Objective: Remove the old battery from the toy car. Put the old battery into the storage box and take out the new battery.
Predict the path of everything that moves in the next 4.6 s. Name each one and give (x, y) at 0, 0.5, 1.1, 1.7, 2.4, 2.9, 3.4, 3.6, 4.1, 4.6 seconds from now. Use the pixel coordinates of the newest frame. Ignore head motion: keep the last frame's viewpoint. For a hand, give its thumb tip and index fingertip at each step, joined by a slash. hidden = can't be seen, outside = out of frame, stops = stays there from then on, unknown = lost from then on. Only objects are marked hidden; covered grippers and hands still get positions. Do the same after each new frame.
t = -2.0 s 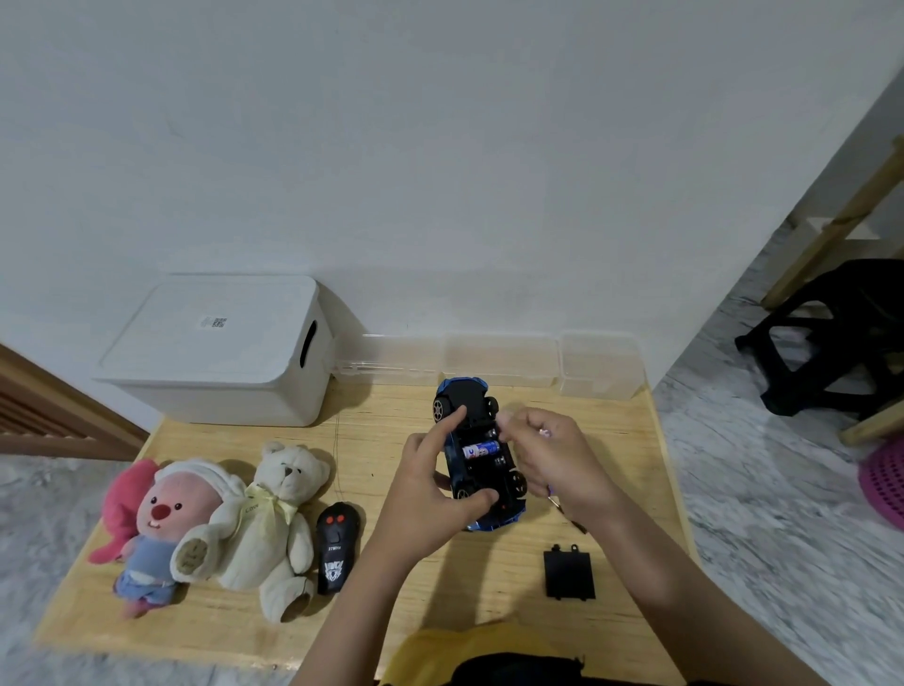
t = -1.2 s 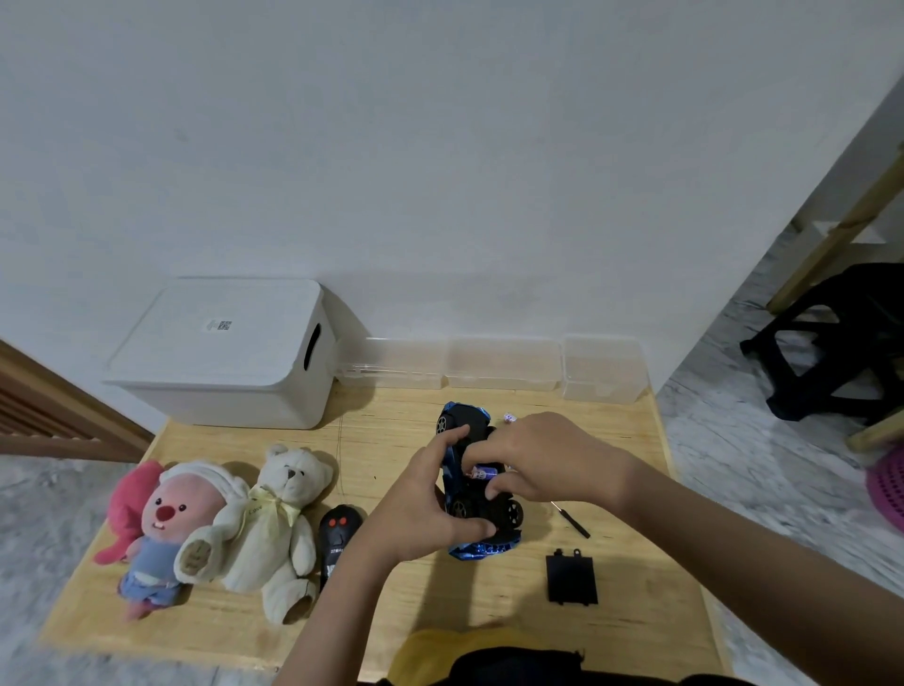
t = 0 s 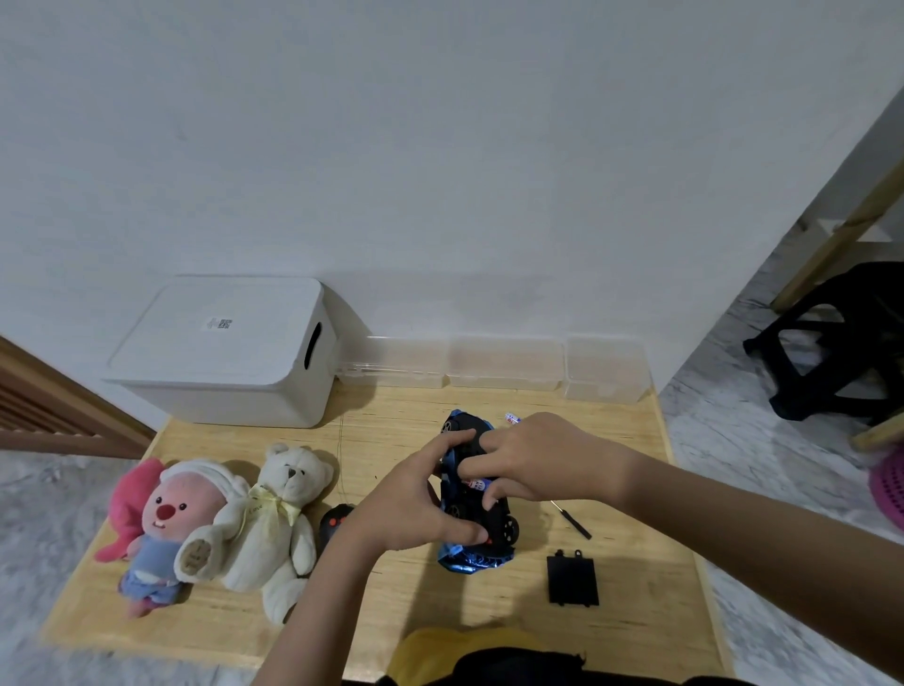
blue and black toy car: (472, 495) (475, 494) (481, 492) (457, 512) (466, 535) stops
bunch of blue and white batteries: (479, 482) (481, 476) (542, 477) (557, 503) (649, 413) (650, 390) (652, 393) (653, 393) (652, 392) (659, 380)
left hand: (484, 535)/(483, 434) (488, 535)/(478, 436) (483, 542)/(473, 444) (449, 559)/(450, 467) (534, 450)/(509, 392) (595, 391)/(592, 355) (589, 394)/(593, 364) (587, 397)/(593, 369) (589, 391)/(592, 368) (588, 387)/(596, 357)
right hand: (476, 495)/(471, 469) (480, 494)/(484, 468) (530, 440)/(513, 433) (541, 449)/(536, 466) (601, 417)/(614, 393) (621, 391)/(616, 365) (622, 388)/(622, 369) (623, 386)/(623, 371) (622, 388)/(623, 371) (626, 380)/(623, 367)

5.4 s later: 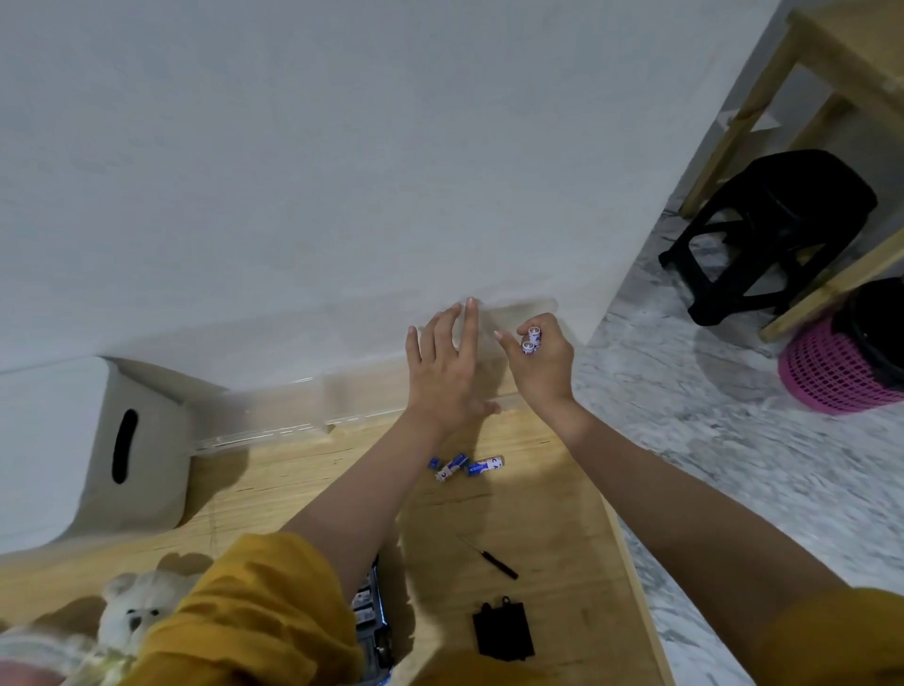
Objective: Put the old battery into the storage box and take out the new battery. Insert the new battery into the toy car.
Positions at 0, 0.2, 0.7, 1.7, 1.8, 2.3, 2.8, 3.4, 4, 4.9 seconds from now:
blue and black toy car: (370, 615) (370, 615) (370, 615) (370, 615) (370, 615) (370, 615) (370, 615) (353, 595) (354, 597) (360, 587)
bunch of blue and white batteries: (531, 339) (514, 351) (505, 367) stops
small clear plastic box with lid: (501, 332) (498, 331) (507, 338) (505, 360) (505, 359) (506, 359) (507, 368) stops
blue and white AA battery: (435, 463) (435, 463) (435, 463) (435, 463) (435, 463) (435, 463) (435, 463) (426, 455) (427, 458) (370, 548)
blue and white AA battery: (452, 467) (452, 467) (452, 467) hidden hidden hidden hidden hidden hidden (415, 565)
blue and white AA battery: (484, 465) (484, 465) (484, 465) (484, 465) (484, 465) (484, 465) hidden hidden hidden (457, 591)
left hand: (501, 421)/(464, 309) (499, 429)/(462, 319) (501, 432)/(462, 323) (473, 415)/(478, 386) (471, 418)/(477, 388) (472, 417)/(479, 387) (448, 446)/(431, 396) (358, 597)/(310, 537) (373, 657)/(313, 569) (379, 648)/(323, 551)
right hand: (496, 333)/(519, 335) (488, 352)/(504, 351) (527, 351)/(533, 355) (512, 398)/(516, 376) (507, 403)/(516, 375) (513, 408)/(523, 384) (478, 467)/(474, 442) (431, 464)/(434, 449) (434, 464)/(449, 460) (379, 539)/(385, 556)

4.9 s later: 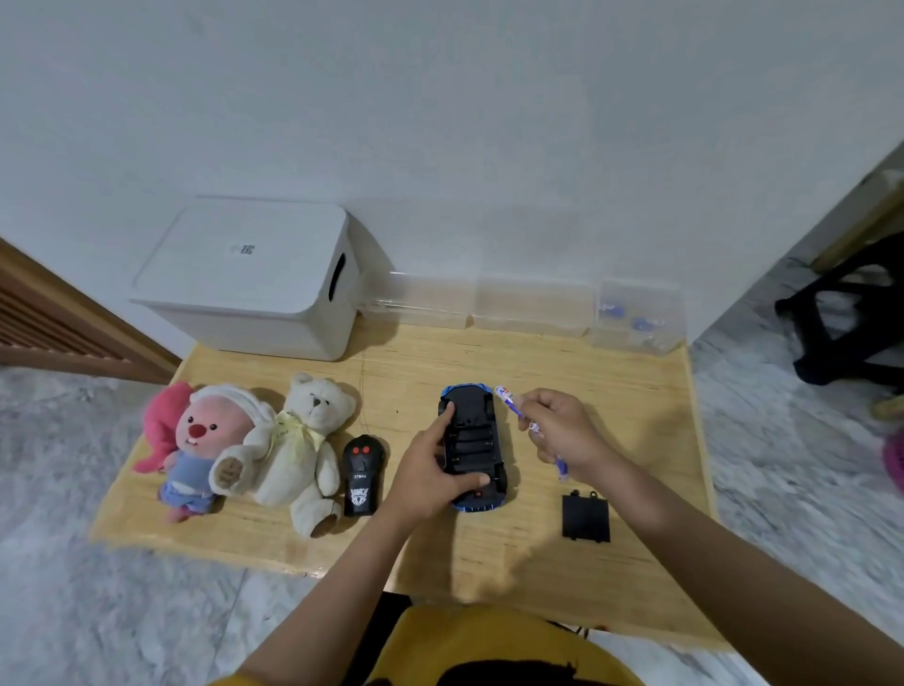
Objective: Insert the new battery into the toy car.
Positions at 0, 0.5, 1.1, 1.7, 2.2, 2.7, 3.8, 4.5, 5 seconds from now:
blue and black toy car: (473, 446) (475, 434) (479, 416) (494, 433) (496, 429) (499, 428) (506, 426) (498, 412) (496, 416)
blue and white AA battery: (508, 400) (498, 415) (494, 390) (482, 390) (495, 401) (488, 401) (509, 390) (503, 383) (507, 382)
blue and white AA battery: (561, 465) (549, 475) (546, 450) hidden hidden hidden hidden hidden hidden
left hand: (489, 484)/(455, 405) (491, 470)/(457, 392) (495, 446)/(461, 373) (488, 444)/(481, 370) (481, 438)/(480, 361) (490, 442)/(489, 356) (493, 426)/(507, 381) (509, 434)/(502, 356) (505, 437)/(502, 362)
right hand: (514, 399)/(515, 414) (503, 412)/(482, 397) (477, 387)/(493, 374) (468, 409)/(474, 378) (480, 409)/(493, 386) (478, 413)/(473, 393) (497, 389)/(504, 370) (499, 379)/(504, 361) (499, 380)/(502, 368)

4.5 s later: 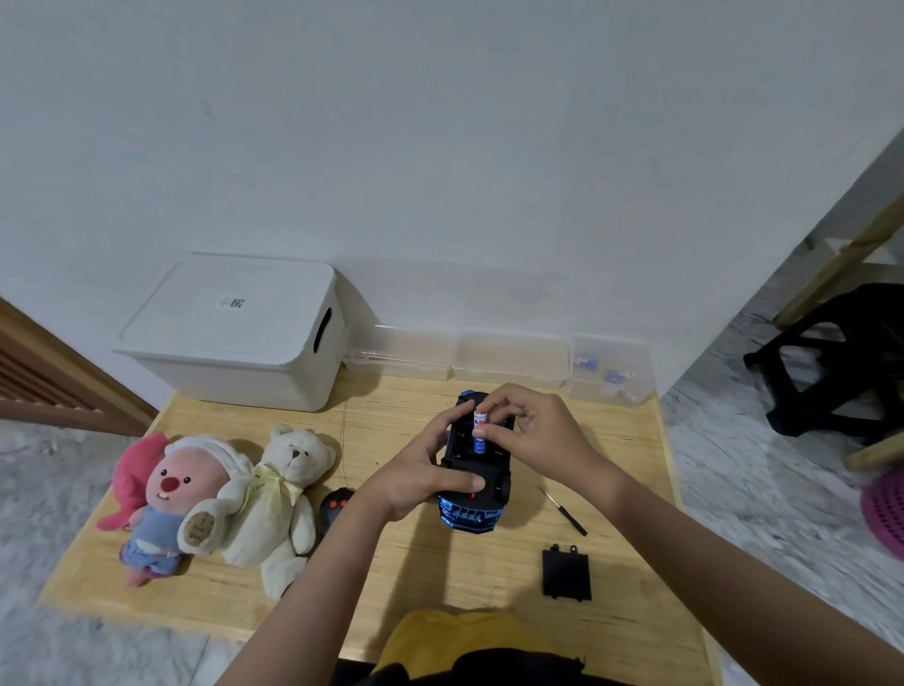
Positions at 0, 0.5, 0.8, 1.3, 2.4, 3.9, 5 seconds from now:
blue and black toy car: (475, 463) (473, 466) (474, 466) (479, 461) (472, 448) (476, 420) (511, 425)
blue and white AA battery: (479, 433) (483, 432) (483, 434) (477, 428) (478, 421) (462, 408) (508, 414)
left hand: (485, 485)/(480, 407) (482, 487)/(480, 413) (483, 487)/(483, 415) (487, 480)/(488, 407) (479, 471)/(477, 399) (483, 445)/(478, 365) (518, 452)/(500, 372)
right hand: (476, 429)/(480, 412) (476, 430)/(478, 419) (477, 428)/(472, 418) (473, 430)/(462, 418) (479, 408)/(477, 404) (469, 407)/(457, 400) (532, 312)/(548, 363)

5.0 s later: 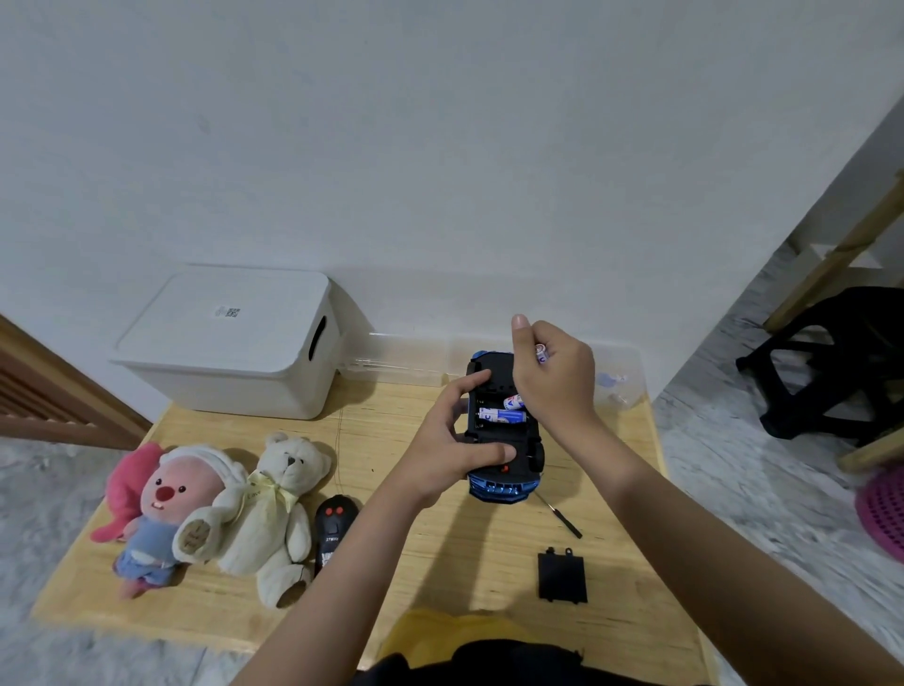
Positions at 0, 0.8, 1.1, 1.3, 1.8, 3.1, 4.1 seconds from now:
blue and black toy car: (503, 427) (496, 429) (492, 426) (494, 427) (486, 414) (474, 419) (466, 409)
blue and white AA battery: (500, 416) (493, 418) (490, 415) (491, 416) (486, 404) (476, 413) (469, 405)
blue and white AA battery: (514, 402) (501, 402) (497, 388) (504, 380) (501, 381) (471, 401) (463, 394)
blue and white AA battery: (542, 352) (533, 389) (531, 389) (539, 387) (548, 384) (523, 395) (475, 416)
left hand: (509, 453)/(492, 375) (506, 455)/(487, 380) (501, 452)/(482, 377) (504, 452)/(483, 379) (507, 442)/(471, 366) (496, 455)/(469, 380) (505, 452)/(453, 372)
right hand: (521, 316)/(538, 365) (501, 409)/(502, 392) (498, 391)/(483, 384) (503, 383)/(500, 365) (503, 377)/(514, 365) (522, 390)/(491, 402) (483, 406)/(490, 406)

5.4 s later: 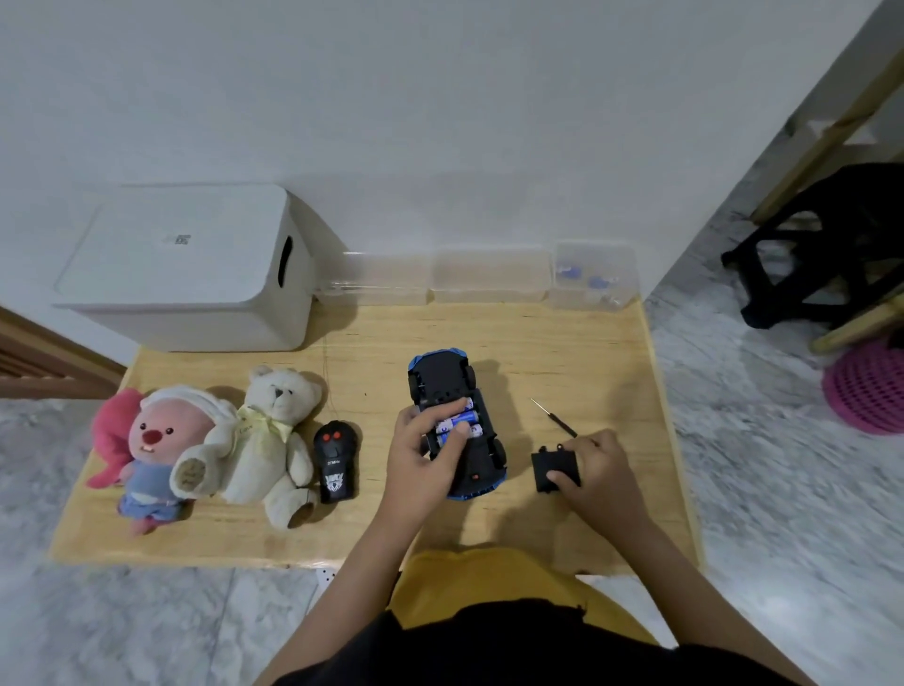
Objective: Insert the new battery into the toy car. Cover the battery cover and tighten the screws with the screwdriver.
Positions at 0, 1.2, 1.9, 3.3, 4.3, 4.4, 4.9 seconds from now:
blue and black toy car: (456, 423) (477, 434) (461, 439) (464, 365) (487, 368) (494, 379) (482, 406)
black battery cover: (554, 468) (483, 418) (454, 436) (462, 349) (495, 348) (503, 355) (483, 400)
blue and white AA battery: (456, 420) (479, 441) hidden hidden hidden hidden hidden
blue and white AA battery: (460, 433) (479, 447) (460, 454) hidden hidden (497, 389) (480, 418)
left hand: (464, 426)/(467, 403) (488, 463)/(470, 383) (469, 467)/(444, 398) (473, 389)/(450, 334) (487, 392)/(470, 331) (494, 401)/(476, 338) (482, 429)/(463, 356)
right hand: (552, 475)/(566, 452) (489, 404)/(501, 390) (473, 414)/(473, 393) (478, 339)/(483, 336) (504, 337)/(509, 328) (507, 339)/(514, 332) (503, 366)/(503, 361)

